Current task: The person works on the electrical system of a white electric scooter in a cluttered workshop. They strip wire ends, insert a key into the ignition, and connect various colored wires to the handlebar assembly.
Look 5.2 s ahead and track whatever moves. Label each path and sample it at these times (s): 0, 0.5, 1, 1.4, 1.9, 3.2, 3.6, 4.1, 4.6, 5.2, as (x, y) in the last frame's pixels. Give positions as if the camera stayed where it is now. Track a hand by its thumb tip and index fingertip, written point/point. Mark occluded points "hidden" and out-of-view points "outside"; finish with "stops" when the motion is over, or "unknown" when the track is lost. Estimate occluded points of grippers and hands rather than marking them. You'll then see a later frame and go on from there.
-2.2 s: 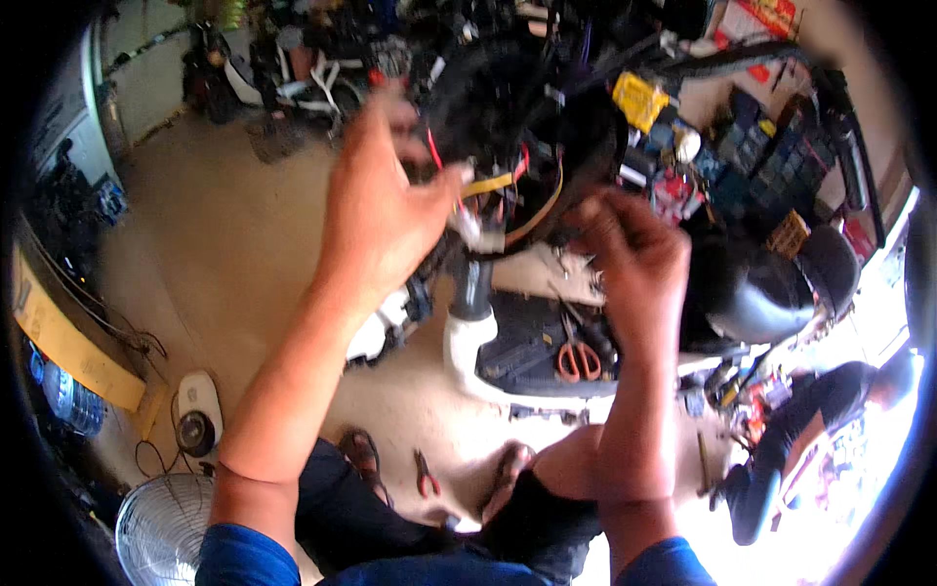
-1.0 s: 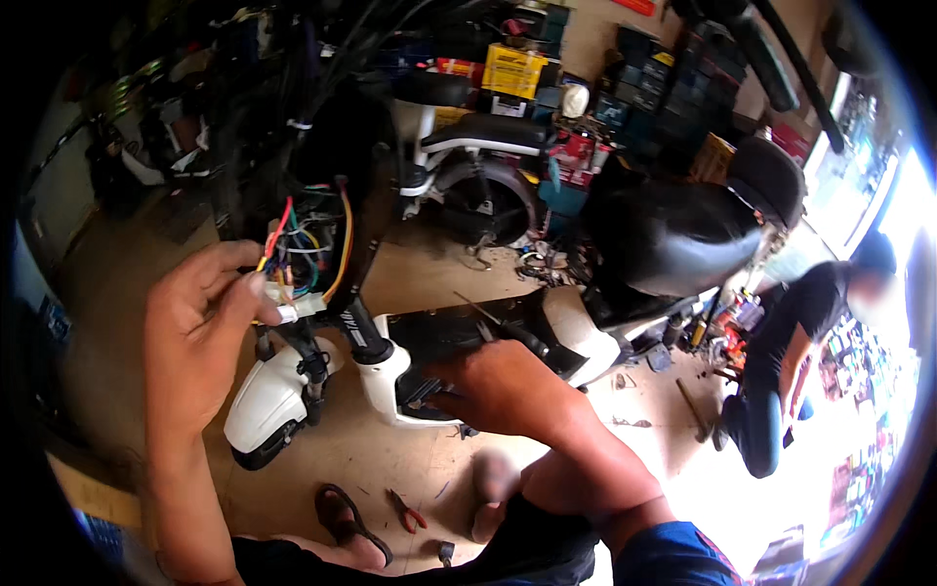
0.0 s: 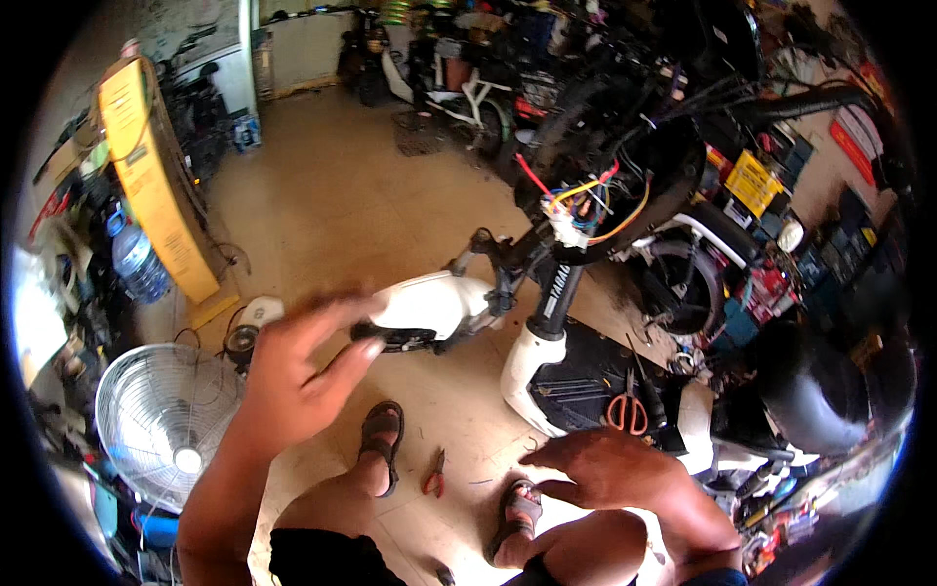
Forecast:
black electrical tape roll: hidden outside outside hidden hidden (561, 316) (528, 330) (518, 337) (529, 335) (527, 332)
left hand: (364, 347)/(373, 306) outside outside outside outside (510, 354)/(519, 312) (498, 355)/(516, 322) (482, 358)/(488, 327) (493, 360)/(492, 339) (490, 347)/(491, 327)
right hand: (543, 484)/(532, 461) (493, 454)/(482, 456) (403, 468)/(405, 465) (477, 475)/(470, 475) (549, 487)/(535, 482) (567, 350)/(560, 334) (546, 340)/(522, 318) (519, 371)/(523, 356) (515, 376)/(534, 353) (512, 370)/(532, 347)

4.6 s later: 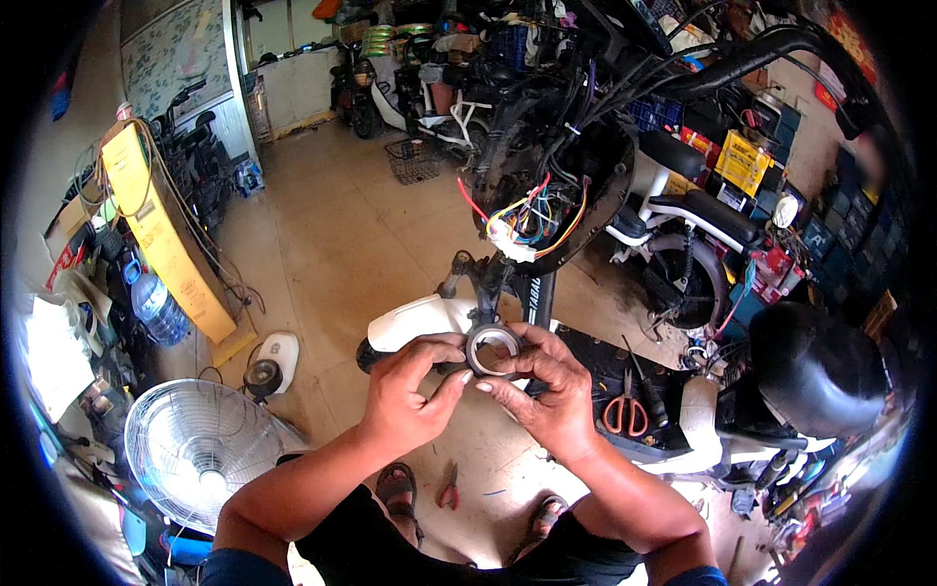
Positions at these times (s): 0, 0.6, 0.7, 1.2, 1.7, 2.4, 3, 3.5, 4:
black electrical tape roll: (492, 350) (493, 347) (489, 348) (511, 331) (564, 245) (528, 233) (535, 237) stops
red and yellow spliced wire: (529, 195) (529, 195) (529, 195) (529, 195) (529, 195) (510, 202) (515, 208) stops
left hand: (462, 375)/(456, 356) (461, 363)/(459, 345) (457, 362)/(456, 342) (456, 337)/(454, 330) (479, 213)/(483, 181) (485, 208)/(491, 197) (491, 207)/(504, 212) (500, 208)/(504, 216) (502, 216)/(498, 225)
right hand: (483, 388)/(499, 366) (481, 383)/(499, 361) (481, 388)/(497, 360) (508, 383)/(526, 352) (556, 268)/(558, 271) (524, 234)/(533, 258) (528, 249)/(535, 256) (531, 243)/(535, 245) (527, 252)/(535, 256)

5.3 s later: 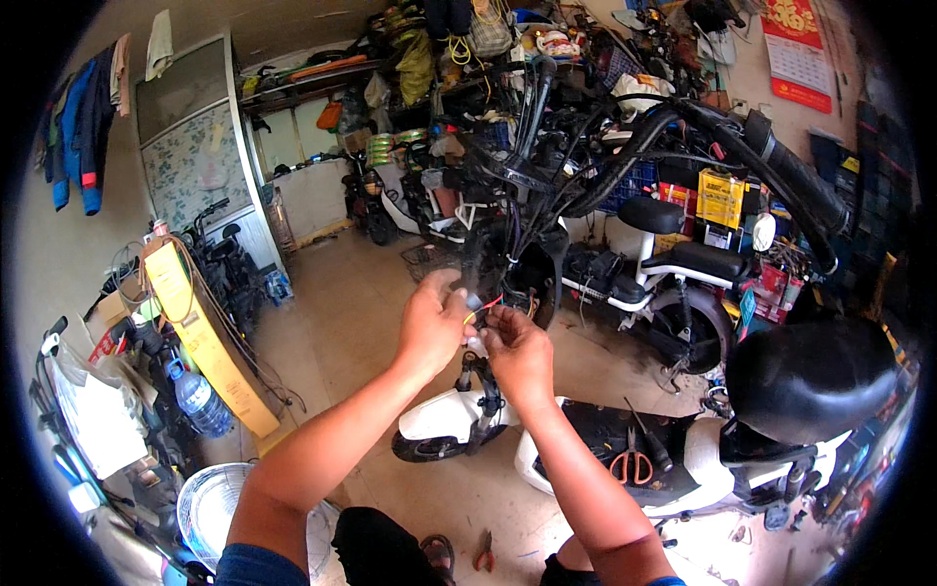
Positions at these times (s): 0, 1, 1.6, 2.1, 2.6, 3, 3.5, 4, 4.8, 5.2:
black electrical tape roll: (467, 300) (490, 331) (491, 332) (488, 297) (473, 293) (491, 316) (490, 329) (492, 331) (482, 310) (492, 328)
left hand: (462, 293)/(457, 275) (473, 313)/(476, 312) (470, 309)/(472, 306) (482, 333)/(474, 329) (472, 296)/(465, 320) (487, 290)/(479, 311) (477, 306)/(472, 310) (469, 309)/(469, 308) (481, 287)/(469, 310) (481, 305)/(469, 319)
right hand: (488, 331)/(494, 315) (488, 337)/(506, 325) (487, 340)/(497, 332) (501, 322)/(497, 300) (499, 331)/(504, 314) (486, 329)/(499, 312) (486, 331)/(503, 329) (493, 332)/(507, 332) (487, 330)/(497, 313) (484, 330)/(498, 327)

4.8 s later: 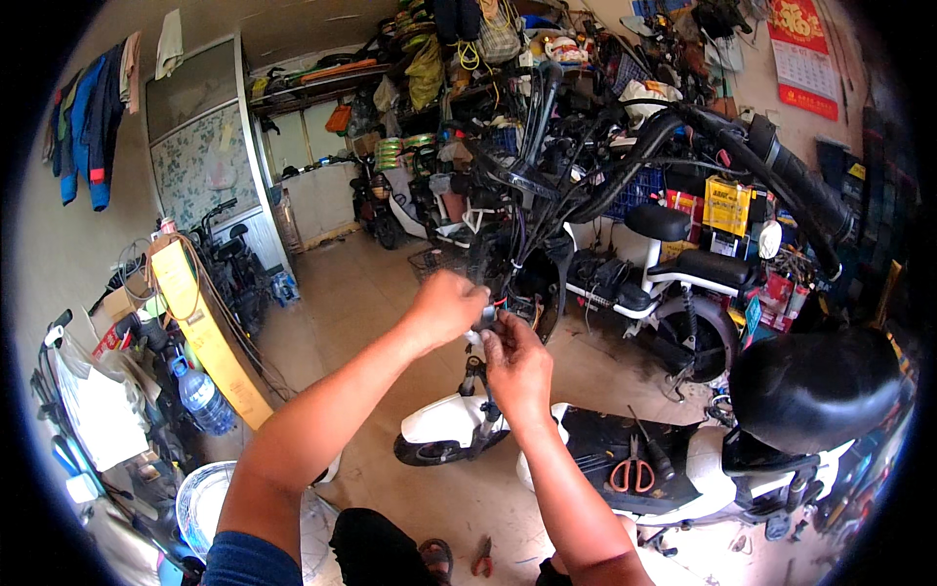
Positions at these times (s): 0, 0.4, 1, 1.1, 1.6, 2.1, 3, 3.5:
black electrical tape roll: (485, 315) (494, 334) (495, 315) (482, 302) (482, 311) (491, 330) (490, 329) hidden
red and yellow spliced wire: (490, 305) (487, 306) (473, 311) (470, 321) (495, 304) (495, 307) (495, 315) (502, 313)
left hand: (484, 292)/(472, 315) (484, 310)/(472, 324) (476, 320)/(471, 312) (480, 331)/(475, 321) (486, 287)/(472, 314) (492, 306)/(474, 327) (487, 315)/(475, 322) (490, 329)/(502, 334)
right hand: (489, 335)/(500, 318) (486, 335)/(501, 332) (497, 329)/(505, 316) (498, 327)/(504, 309) (488, 333)/(493, 315) (489, 322)/(480, 331) (493, 317)/(485, 335) (500, 315)/(503, 335)

